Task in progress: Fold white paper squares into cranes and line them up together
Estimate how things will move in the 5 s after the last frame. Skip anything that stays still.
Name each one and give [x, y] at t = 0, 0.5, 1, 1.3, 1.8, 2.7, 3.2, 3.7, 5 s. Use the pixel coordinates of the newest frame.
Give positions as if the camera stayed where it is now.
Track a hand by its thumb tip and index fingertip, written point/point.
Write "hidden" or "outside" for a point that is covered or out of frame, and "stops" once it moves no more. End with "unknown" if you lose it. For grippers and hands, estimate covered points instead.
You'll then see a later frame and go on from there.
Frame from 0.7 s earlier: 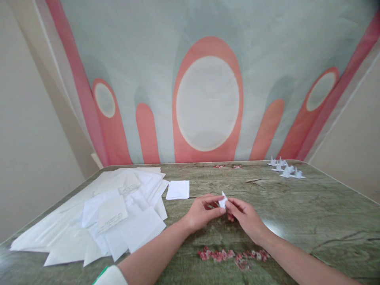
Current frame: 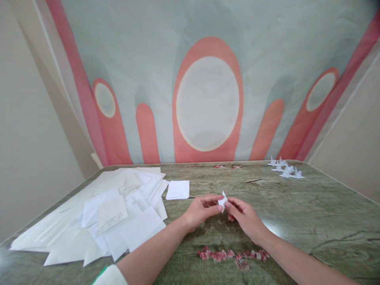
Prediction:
left hand: [223, 209]/[225, 200] [224, 213]/[225, 205] [224, 209]/[222, 207] [223, 207]/[220, 207] [222, 205]/[220, 209] [221, 205]/[214, 204] [222, 208]/[221, 205] [221, 211]/[221, 205] [222, 203]/[219, 199]
right hand: [226, 204]/[220, 203] [224, 209]/[221, 211] [223, 213]/[223, 219] [222, 211]/[226, 220] [225, 208]/[225, 218] [225, 207]/[224, 215] [225, 208]/[222, 211] [224, 207]/[220, 206] [221, 211]/[223, 218]

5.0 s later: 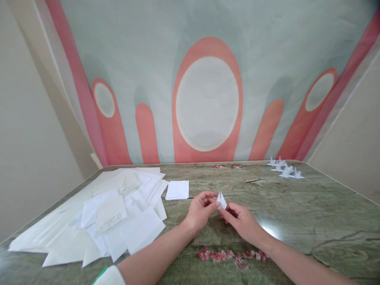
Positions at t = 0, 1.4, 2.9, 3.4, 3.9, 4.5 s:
white paper crane: [221, 203] [217, 202] [223, 207] [224, 202] [231, 197] [221, 209]
left hand: [222, 204]/[218, 199] [217, 198]/[213, 207] [220, 203]/[218, 209] unknown
right hand: [221, 211]/[223, 218] [222, 210]/[226, 223] [224, 205]/[225, 212] [227, 201]/[228, 209] [232, 202]/[229, 203] [225, 209]/[225, 215]

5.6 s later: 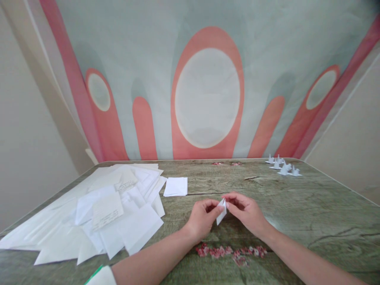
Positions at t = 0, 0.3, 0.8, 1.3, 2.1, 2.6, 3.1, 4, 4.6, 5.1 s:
right hand: [226, 205]/[222, 201] [227, 205]/[224, 204] [229, 205]/[226, 206] [227, 206]/[225, 207] [227, 208]/[226, 210] [226, 210]/[225, 212] [227, 208]/[226, 209] stops

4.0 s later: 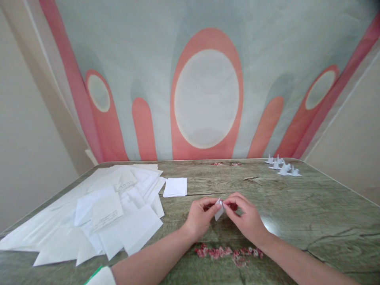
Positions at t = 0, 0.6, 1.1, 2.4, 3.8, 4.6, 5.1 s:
left hand: [222, 206]/[224, 204] [222, 206]/[223, 205] [222, 205]/[223, 205] [223, 206]/[222, 208] [222, 204]/[224, 201] [219, 206]/[217, 200] [212, 210]/[215, 207]

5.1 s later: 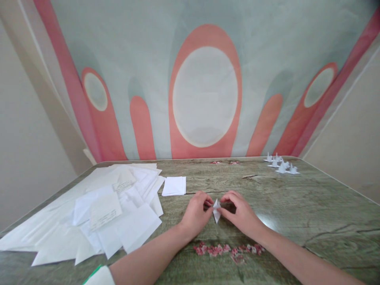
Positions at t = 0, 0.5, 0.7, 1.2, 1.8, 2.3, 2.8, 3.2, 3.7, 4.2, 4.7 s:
left hand: [211, 209]/[213, 206] [216, 218]/[220, 216] [217, 217]/[216, 218] [216, 212]/[218, 213] [216, 209]/[217, 213] [216, 209]/[216, 211] [215, 209]/[214, 210] [214, 209]/[215, 207] [214, 219]/[218, 211] [217, 223]/[218, 215] [218, 225]/[217, 215]
right hand: [220, 209]/[221, 206] [221, 213]/[218, 215] [223, 217]/[218, 220] [222, 211]/[219, 215] [220, 207]/[222, 214] [219, 207]/[222, 213] [219, 207]/[224, 213] [219, 207]/[223, 211] [219, 207]/[222, 212] [218, 208]/[222, 211] [217, 208]/[223, 209]

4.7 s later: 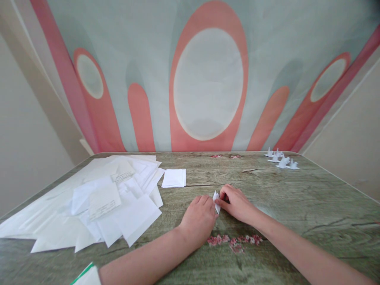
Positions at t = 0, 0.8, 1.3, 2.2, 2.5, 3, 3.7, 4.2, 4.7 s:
left hand: [218, 217]/[216, 207] [218, 219]/[219, 211] [216, 213]/[219, 211] [213, 202]/[213, 201] [214, 202]/[213, 201] [216, 199]/[213, 199] [217, 206]/[220, 204] [214, 205]/[216, 204] [213, 208]/[215, 209]
right hand: [217, 200]/[222, 201] [222, 201]/[229, 201] [219, 202]/[223, 201] [218, 202]/[219, 202] [219, 201]/[220, 206] [218, 203]/[219, 204] [224, 203]/[222, 208] [221, 204]/[220, 208] [220, 206]/[220, 212]

